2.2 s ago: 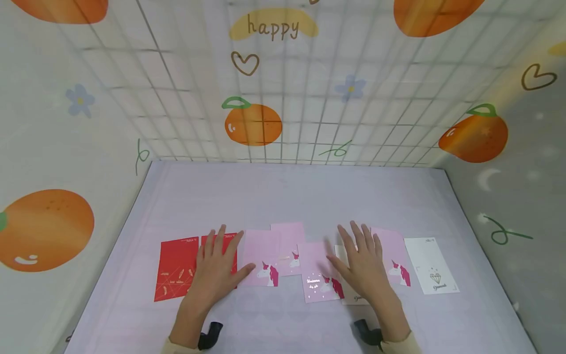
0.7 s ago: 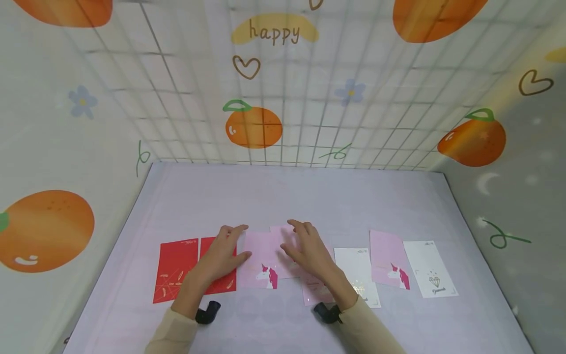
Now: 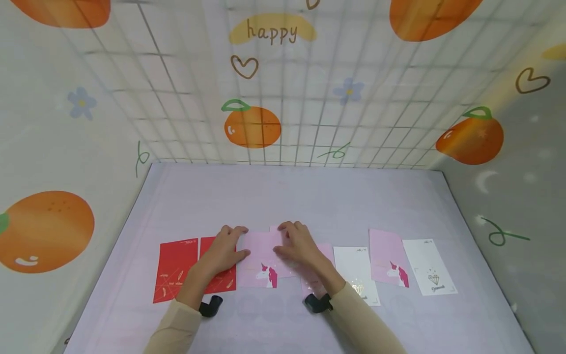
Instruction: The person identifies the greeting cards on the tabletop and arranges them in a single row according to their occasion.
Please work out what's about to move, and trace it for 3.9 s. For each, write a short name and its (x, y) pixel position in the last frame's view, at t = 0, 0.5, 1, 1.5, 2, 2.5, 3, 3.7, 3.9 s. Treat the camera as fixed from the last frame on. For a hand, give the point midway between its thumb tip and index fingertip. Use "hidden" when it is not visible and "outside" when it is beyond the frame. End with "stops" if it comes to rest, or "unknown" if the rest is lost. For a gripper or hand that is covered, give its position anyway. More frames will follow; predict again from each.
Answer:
pink unicorn greeting card: (258, 260) (258, 260) (258, 259) (258, 260) (258, 260) (259, 259) (262, 257) (273, 247) (273, 246)
left hand: (247, 242) (247, 242) (247, 244) (246, 250) (245, 251) (244, 253) (247, 249) (255, 251) (256, 252)
right hand: (276, 238) (275, 239) (275, 241) (275, 245) (274, 244) (272, 244) (276, 242) (291, 233) (292, 233)

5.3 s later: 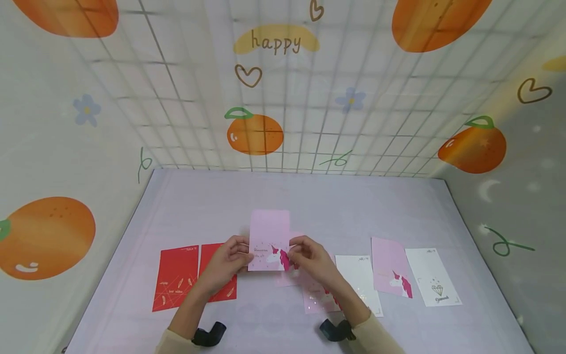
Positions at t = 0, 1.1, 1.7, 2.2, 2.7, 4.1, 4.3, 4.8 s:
pink unicorn greeting card: (269, 240) (238, 218) (212, 207) (199, 201) stops
left hand: (252, 249) (221, 227) (194, 212) (178, 206) (175, 209) (200, 208) (210, 214) (234, 227)
right hand: (287, 249) (254, 228) (228, 218) (211, 217) (205, 219) (232, 217) (243, 220) (268, 233)

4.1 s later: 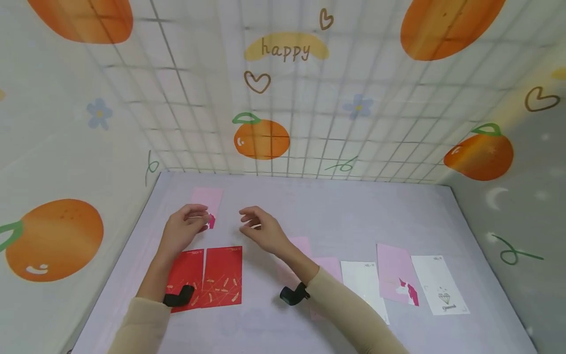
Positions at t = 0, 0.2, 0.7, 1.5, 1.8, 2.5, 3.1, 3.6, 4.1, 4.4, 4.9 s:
pink unicorn greeting card: (327, 271) (327, 271) (327, 271) (327, 271) (327, 271) (327, 271) (327, 271) (327, 271) (336, 289) stops
left hand: (207, 212) (217, 217) (241, 231) (272, 252) (279, 254) (296, 258) (305, 266) (305, 268) stops
right hand: (238, 220) (250, 223) (274, 237) (308, 256) (317, 257) (336, 260) stops

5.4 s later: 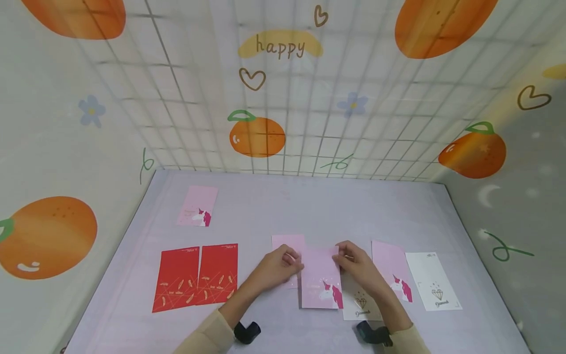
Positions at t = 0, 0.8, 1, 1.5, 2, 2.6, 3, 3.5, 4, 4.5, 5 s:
pink unicorn greeting card: (321, 277) (320, 264) (319, 264) (316, 257) (311, 248) (299, 238) (274, 226) (242, 210) (230, 203) stops
left hand: (299, 262) (300, 270) (300, 271) (298, 265) (292, 257) (281, 247) (256, 233) (225, 216) (212, 209) stops
right hand: (331, 253) (334, 244) (334, 244) (334, 245) (328, 255) (315, 248) (292, 235) (257, 219) (244, 210) stops

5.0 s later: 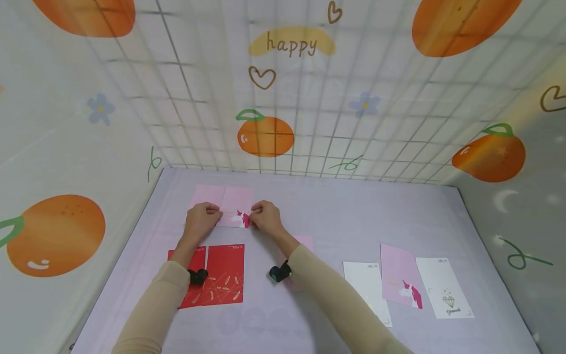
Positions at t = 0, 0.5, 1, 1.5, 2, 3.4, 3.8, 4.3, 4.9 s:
pink unicorn greeting card: (303, 244) (303, 244) (303, 244) (303, 244) (303, 244) (303, 244) (303, 244) (303, 266) (303, 266)
left hand: (218, 210) (224, 207) (243, 214) (258, 229) (270, 241) (279, 245) stops
right hand: (249, 213) (250, 213) (270, 217) (291, 231) (304, 238) (311, 241) stops

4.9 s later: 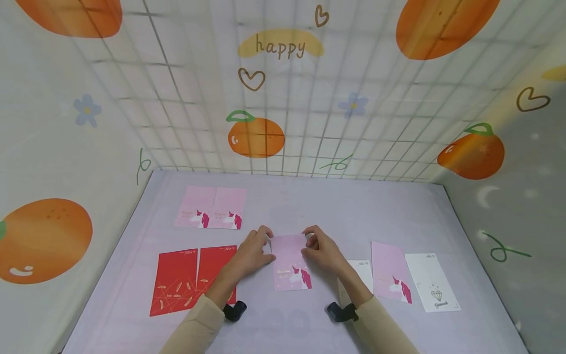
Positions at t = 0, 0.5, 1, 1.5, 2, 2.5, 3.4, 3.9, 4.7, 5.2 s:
pink unicorn greeting card: (291, 263) (290, 262) (290, 263) (293, 260) (295, 255) (294, 255) (291, 248) (289, 246) (282, 237) (269, 220)
left hand: (273, 247) (273, 247) (273, 247) (273, 247) (275, 255) (277, 260) (275, 254) (272, 252) (265, 241) (252, 225)
right hand: (301, 242) (302, 239) (301, 239) (307, 236) (312, 234) (311, 234) (309, 249) (305, 256) (299, 246) (286, 229)

